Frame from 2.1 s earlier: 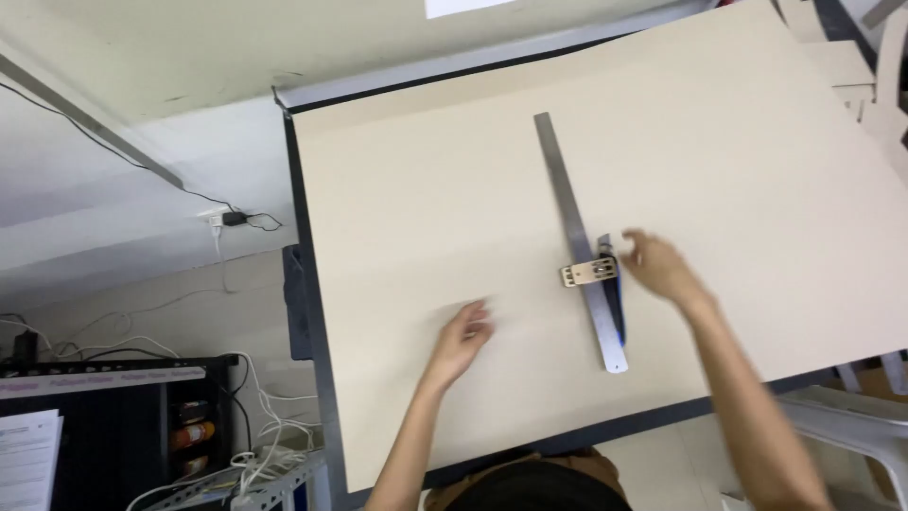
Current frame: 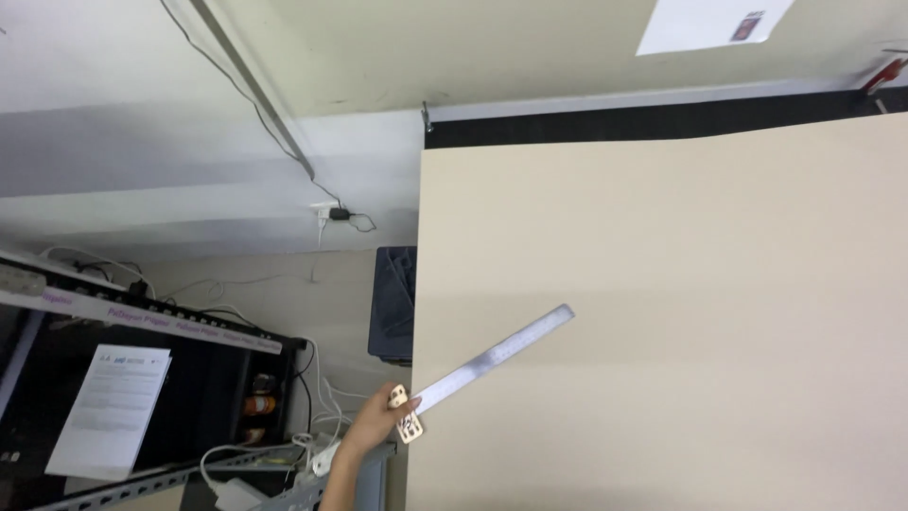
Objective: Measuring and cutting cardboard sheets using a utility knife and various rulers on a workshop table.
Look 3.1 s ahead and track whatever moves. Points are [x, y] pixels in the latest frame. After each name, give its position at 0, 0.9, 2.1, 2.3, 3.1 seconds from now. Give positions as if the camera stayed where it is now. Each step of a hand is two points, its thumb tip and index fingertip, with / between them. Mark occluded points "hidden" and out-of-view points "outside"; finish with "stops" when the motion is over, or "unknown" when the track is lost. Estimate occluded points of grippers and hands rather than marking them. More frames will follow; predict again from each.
steel ruler with brass stop: [457, 380] [439, 322] [359, 375] [355, 381] [369, 343]
left hand: [416, 401]/[408, 399] [457, 384]/[438, 383] [464, 442]/[433, 446] [459, 444]/[428, 447] [457, 432]/[427, 428]
right hand: [876, 447]/[892, 439] [632, 390]/[653, 378] stops

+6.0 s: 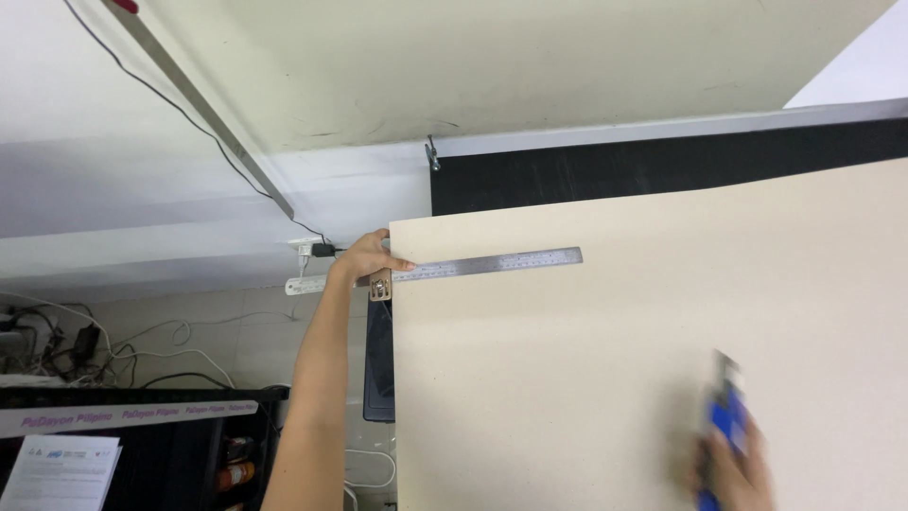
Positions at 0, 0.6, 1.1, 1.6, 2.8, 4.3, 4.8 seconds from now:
steel ruler with brass stop: [436, 270] [431, 270] [433, 277] [445, 405] [449, 488] outside [419, 493]
blue utility knife: [724, 423] [590, 275] [648, 345] outside outside outside outside
large beige cardboard sheet: [695, 383] [695, 383] [695, 383] [695, 383] [709, 414] [694, 358] [694, 358]
left hand: [413, 270]/[399, 238] [418, 264]/[397, 244] [419, 276]/[395, 250] [424, 406]/[403, 357] [432, 495]/[402, 426] outside outside/[374, 486]
right hand: [714, 430]/[734, 403] [598, 294]/[595, 262] [635, 339]/[648, 308] outside/[724, 485] outside outside outside

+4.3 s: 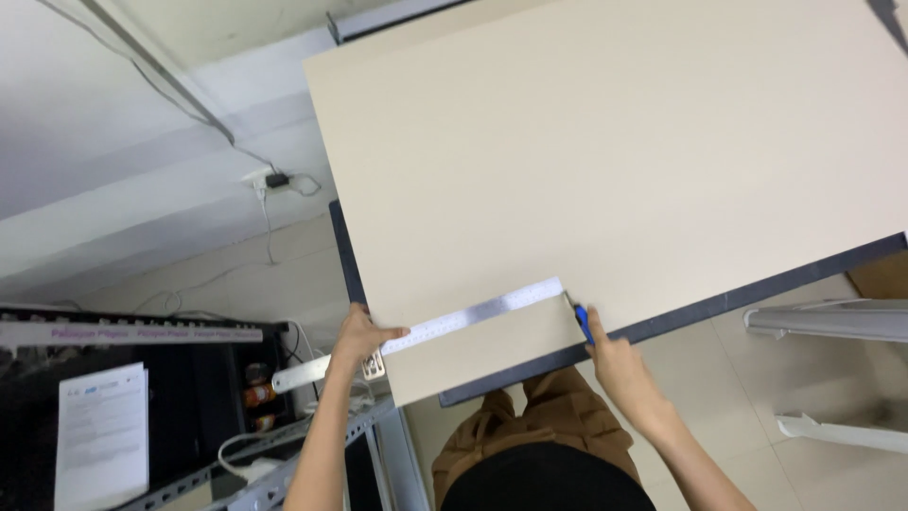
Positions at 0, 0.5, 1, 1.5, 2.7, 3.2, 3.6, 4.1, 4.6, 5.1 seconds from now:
steel ruler with brass stop: [423, 332] [396, 301] [737, 167] outside hidden hidden hidden hidden hidden hidden
blue utility knife: [583, 324] [668, 342] [845, 256] outside hidden hidden hidden [564, 221] [539, 161] [509, 136]
long steel ruler: [891, 23] [891, 23] [891, 23] [891, 23] hidden hidden hidden [506, 144] [490, 135] [490, 134]
large beige cardboard sheet: [610, 163] [610, 163] [610, 163] [610, 163] [664, 135] [630, 156] [623, 169] [613, 145] [587, 140] [587, 140]
left hand: [409, 333]/[372, 314] [374, 319]/[360, 304] [782, 270]/[743, 220] [721, 284]/[725, 268] [734, 286]/[740, 234] [382, 240]/[363, 243] [382, 270]/[370, 265] [373, 241]/[358, 237] [446, 149]/[444, 120] [484, 129]/[475, 74]
right hand: [589, 349]/[589, 313] [630, 359]/[634, 353] [796, 265]/[813, 263] outside unknown

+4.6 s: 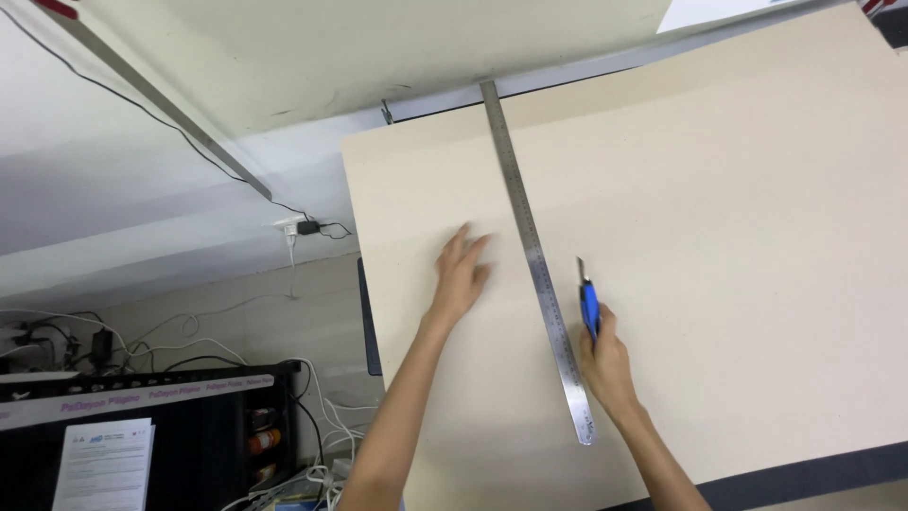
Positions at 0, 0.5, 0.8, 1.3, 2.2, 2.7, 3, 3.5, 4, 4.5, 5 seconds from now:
blue utility knife: [589, 307] [557, 270] [556, 267] [564, 275] stops
left hand: [484, 268]/[486, 237] [527, 246]/[523, 184] [529, 251]/[522, 181] [535, 253]/[518, 174] [534, 255]/[517, 175] [534, 255]/[527, 180] stops
right hand: [582, 335]/[592, 308] [569, 302]/[560, 266] [568, 300]/[559, 265] [580, 315]/[559, 263] stops

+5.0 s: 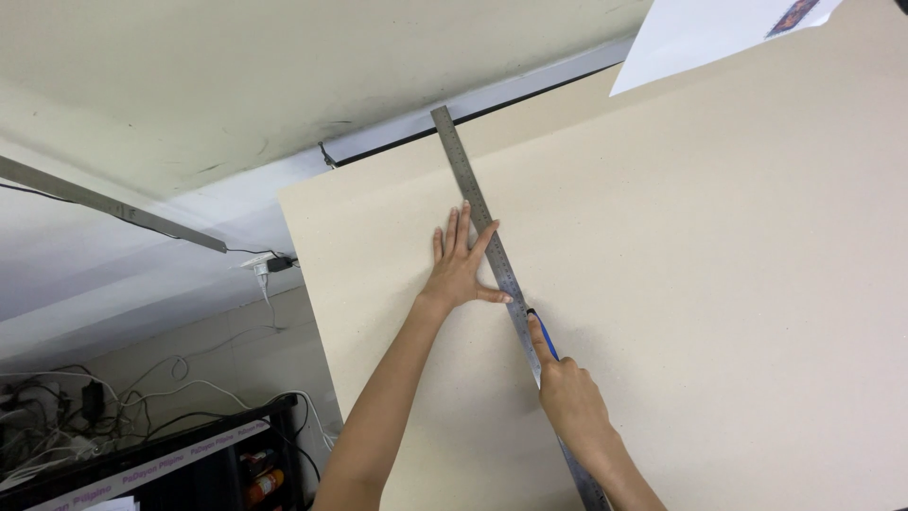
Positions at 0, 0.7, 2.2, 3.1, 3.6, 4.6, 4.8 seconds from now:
left hand: [509, 304]/[495, 222] [507, 297]/[483, 212] [508, 297]/[490, 208] [507, 298]/[490, 205] [507, 298]/[489, 205] [505, 303]/[477, 204] [502, 303]/[478, 206]
right hand: [564, 381]/[533, 320] [572, 382]/[536, 320] [569, 382]/[536, 321] [571, 383]/[537, 321] [570, 382]/[537, 320] [573, 382]/[538, 322] [569, 356]/[540, 312]

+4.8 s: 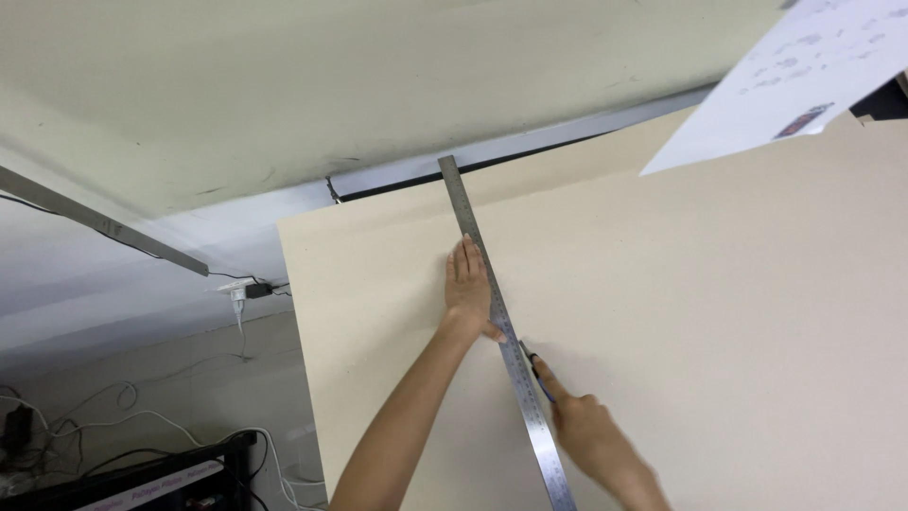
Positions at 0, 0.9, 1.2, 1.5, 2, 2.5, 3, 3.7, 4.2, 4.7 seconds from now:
blue utility knife: [539, 373] [484, 224] [543, 394] [488, 206] [475, 209] [508, 253] [475, 204] [469, 193] [492, 241] [543, 386]
right hand: [566, 407]/[538, 359] [482, 241]/[474, 222] [558, 423]/[534, 374] [493, 233]/[486, 202] [479, 231]/[470, 212] [503, 264]/[492, 235] [478, 229]/[467, 206] [473, 213]/[468, 181] [483, 254]/[476, 227] [571, 425]/[542, 374]

